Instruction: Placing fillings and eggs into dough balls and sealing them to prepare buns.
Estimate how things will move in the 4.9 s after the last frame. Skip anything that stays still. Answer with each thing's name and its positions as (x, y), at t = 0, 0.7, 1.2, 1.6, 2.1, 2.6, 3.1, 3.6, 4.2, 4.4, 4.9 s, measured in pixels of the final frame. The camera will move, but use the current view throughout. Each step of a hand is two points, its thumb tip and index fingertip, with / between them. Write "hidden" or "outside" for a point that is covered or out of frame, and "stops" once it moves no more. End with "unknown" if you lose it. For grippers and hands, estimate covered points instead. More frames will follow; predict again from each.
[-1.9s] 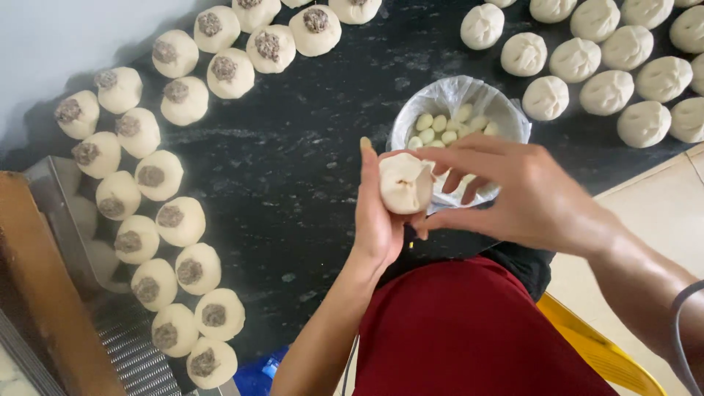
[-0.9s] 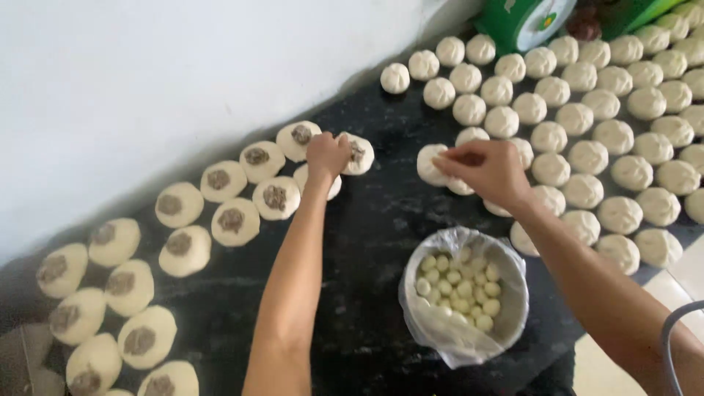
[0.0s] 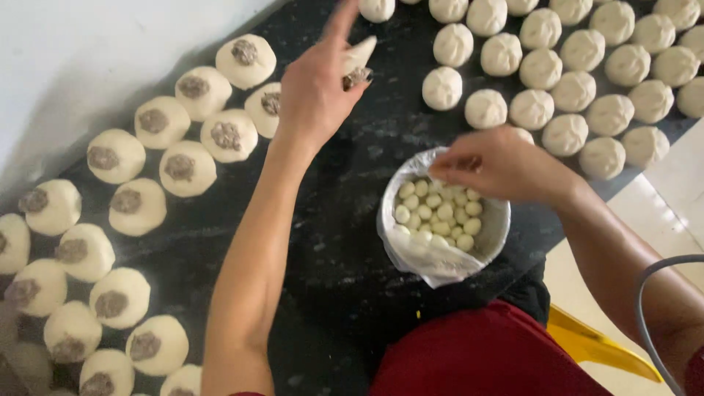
filled dough bun: (354, 66) (364, 263) (366, 266) (382, 272) (401, 290) (401, 290) (407, 284) (422, 305) (412, 313) (401, 314) (388, 301)
peeled quail egg: hidden (405, 237) (359, 243) (370, 245) (396, 260) hidden hidden hidden hidden hidden hidden
left hand: (363, 82)/(350, 36) (340, 250)/(354, 223) (355, 253)/(354, 222) (366, 256)/(364, 222) (395, 265)/(399, 232) (401, 265)/(402, 235) (395, 269)/(390, 225) (396, 290)/(422, 251) (398, 291)/(414, 252) (373, 291)/(400, 252) (353, 264)/(388, 246)
right hand: (440, 170)/(431, 161) (414, 250)/(403, 225) (421, 274)/(407, 253) (428, 267)/(420, 231) (441, 267)/(429, 236) (436, 279)/(429, 252) (436, 272)/(429, 249) (440, 282)/(423, 253) (432, 301)/(417, 285) (427, 307)/(412, 292) (406, 329)/(386, 275)

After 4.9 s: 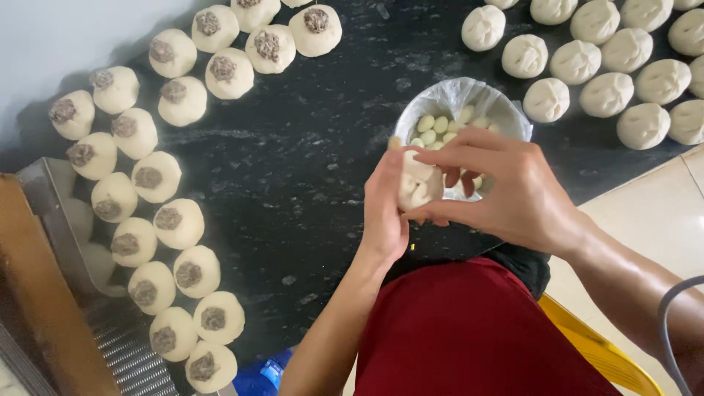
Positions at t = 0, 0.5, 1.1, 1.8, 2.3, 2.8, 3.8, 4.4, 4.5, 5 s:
filled dough bun: (417, 181) (428, 168) outside outside stops
filled dough bun: (297, 1) (297, 1) (297, 1) outside outside (368, 179) (404, 171) (426, 193) stops
peeled quail egg: hidden hidden hidden hidden hidden (449, 136) (395, 159) (425, 183) (425, 184) hidden
left hand: (390, 152)/(426, 150) (373, 120)/(425, 118) outside outside outside (346, 162)/(363, 150) (394, 159)/(399, 140) (429, 185)/(432, 153) (429, 185)/(437, 157) (428, 188)/(439, 161)
right hand: (428, 216)/(420, 162) (453, 172)/(449, 158) outside (495, 73)/(488, 61) (447, 132)/(439, 119) (447, 144)/(450, 127) (446, 201)/(433, 175) (473, 190)/(470, 155) (471, 201)/(459, 156) (461, 203)/(454, 172)

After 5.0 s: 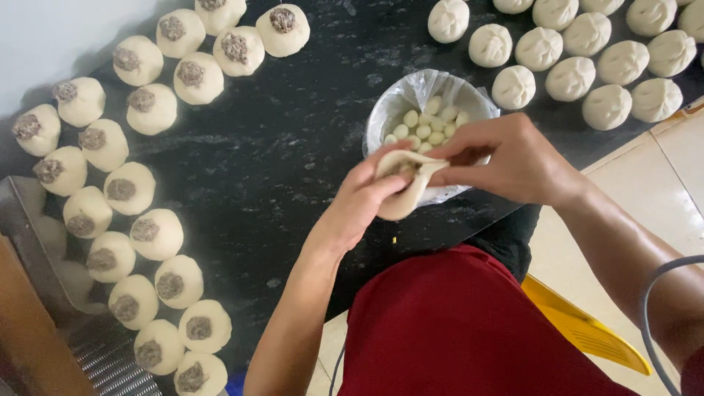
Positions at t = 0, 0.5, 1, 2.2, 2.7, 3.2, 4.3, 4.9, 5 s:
filled dough bun: (405, 181) (407, 177) (425, 177) (375, 178) (383, 167) outside outside stops
filled dough bun: (283, 30) (283, 30) (283, 30) (283, 30) (283, 30) (283, 30) (327, 15) (374, 159) (380, 160)
peeled quail egg: hidden hidden hidden hidden hidden hidden hidden (408, 150) (390, 155)
left hand: (409, 174)/(418, 148) (405, 166)/(410, 135) (400, 179)/(426, 150) (336, 138)/(391, 141) (353, 139)/(400, 136) outside (345, 48)/outside (366, 152)/(371, 143) (372, 154)/(383, 142)
right hand: (441, 186)/(432, 157) (439, 181)/(430, 154) (443, 181)/(433, 154) (400, 206)/(377, 148) (410, 182)/(407, 170) outside (468, 138)/(462, 130) (421, 164)/(416, 136) (402, 171)/(397, 144)

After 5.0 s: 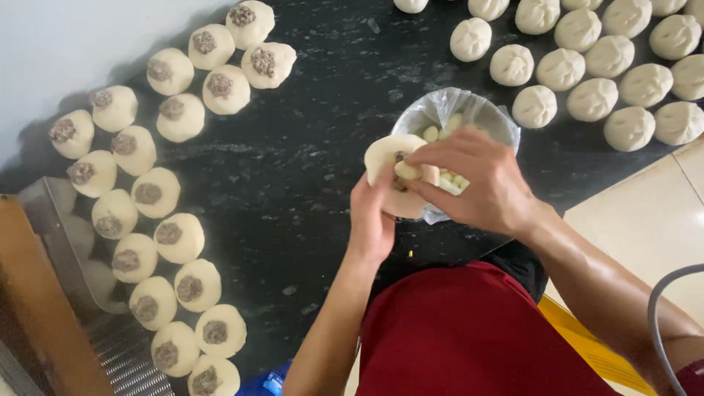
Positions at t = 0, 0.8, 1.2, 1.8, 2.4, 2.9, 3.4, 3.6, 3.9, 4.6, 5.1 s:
filled dough bun: (396, 175) (404, 177) (403, 174) (409, 184) (415, 188) (415, 181) (418, 186) (421, 186) (415, 194) (411, 207) (400, 189)
left hand: (388, 168)/(398, 157) (387, 159)/(404, 147) (396, 164)/(401, 147) (415, 172)/(419, 159) (420, 180)/(423, 156) (400, 174)/(418, 156) (385, 176)/(425, 163) (391, 185)/(414, 164) (400, 186)/(421, 152) (388, 193)/(418, 161) (379, 168)/(407, 155)
right hand: (417, 186)/(414, 160) (444, 197)/(433, 175) (445, 188)/(448, 161) (453, 186)/(449, 167) (447, 193)/(441, 173) (449, 189)/(444, 168) (448, 184)/(442, 169) (447, 182)/(443, 168) (446, 194)/(435, 179) (440, 212)/(426, 197) (414, 220)/(408, 167)

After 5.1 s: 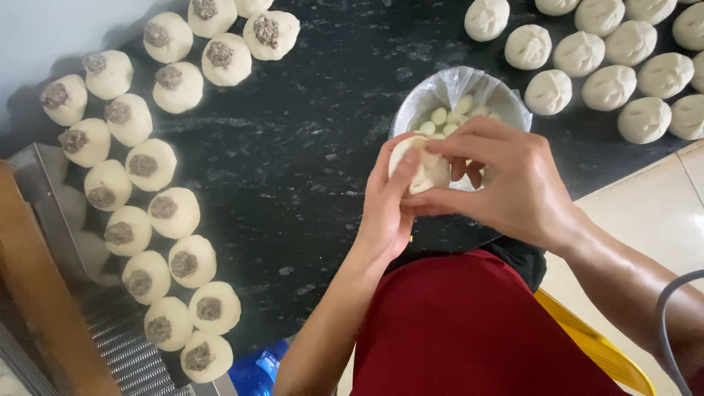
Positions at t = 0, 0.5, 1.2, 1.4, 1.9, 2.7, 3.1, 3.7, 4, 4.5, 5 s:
filled dough bun: (418, 166) (437, 162) outside outside stops
filled dough bun: (211, 14) (211, 14) (211, 14) (211, 14) outside (285, 166) (285, 212) (311, 216) (328, 210) (345, 192) (360, 191)
plastic-lined metal bowl of eggs: (461, 131) (461, 131) (461, 131) (461, 131) (461, 131) (438, 149) (417, 158) (404, 155) stops
peeled quail egg: hidden hidden hidden hidden hidden hidden hidden hidden (392, 161) (383, 173) (366, 158)
left hand: (395, 146)/(424, 135) (367, 140)/(407, 121) (266, 3)/(270, 7) outside (250, 13)/(232, 1) (229, 162)/(270, 145) (238, 199)/(275, 182) (283, 185)/(313, 170) (317, 178)/(347, 160) (371, 174)/(378, 151) (345, 156)/(373, 132)
right hand: (427, 202)/(426, 145) (454, 161)/(451, 151) (489, 5)/outside (515, 19)/(519, 10) (504, 89)/(496, 72) (499, 163)/(495, 145) (467, 174)/(458, 155) (430, 160)/(405, 145) (399, 176)/(387, 150) (397, 194)/(386, 160) (420, 184)/(401, 172)

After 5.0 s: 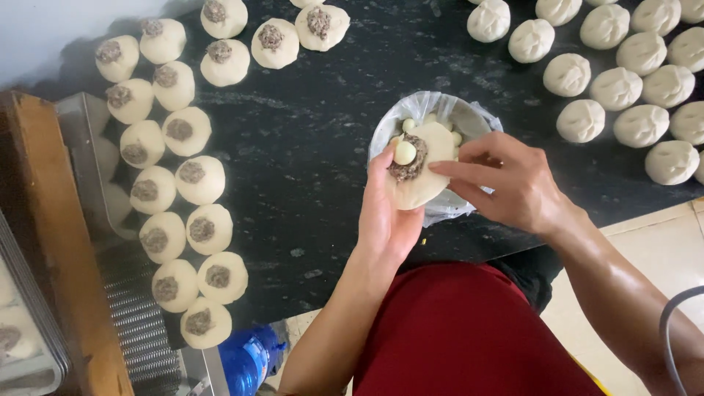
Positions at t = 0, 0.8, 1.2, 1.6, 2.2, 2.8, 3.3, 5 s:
filled dough bun: (418, 165) (437, 186) (445, 182) (444, 177) (457, 188) (460, 187) (439, 197) (531, 73)
filled dough bun: (206, 323) (206, 323) (206, 323) (206, 323) (206, 323) (206, 323) (206, 323) (211, 308)
left hand: (386, 147)/(412, 131) (441, 179)/(443, 156) (444, 186)/(443, 165) (442, 184)/(443, 163) (438, 179)/(458, 165) (437, 175)/(457, 162) (384, 160)/(449, 167) (240, 297)/(225, 296)
right hand: (451, 183)/(436, 168) (478, 185)/(472, 155) (471, 194)/(463, 156) (473, 196)/(464, 171) (482, 202)/(472, 177) (484, 190)/(477, 173) (464, 215)/(452, 188) (539, 69)/(548, 67)

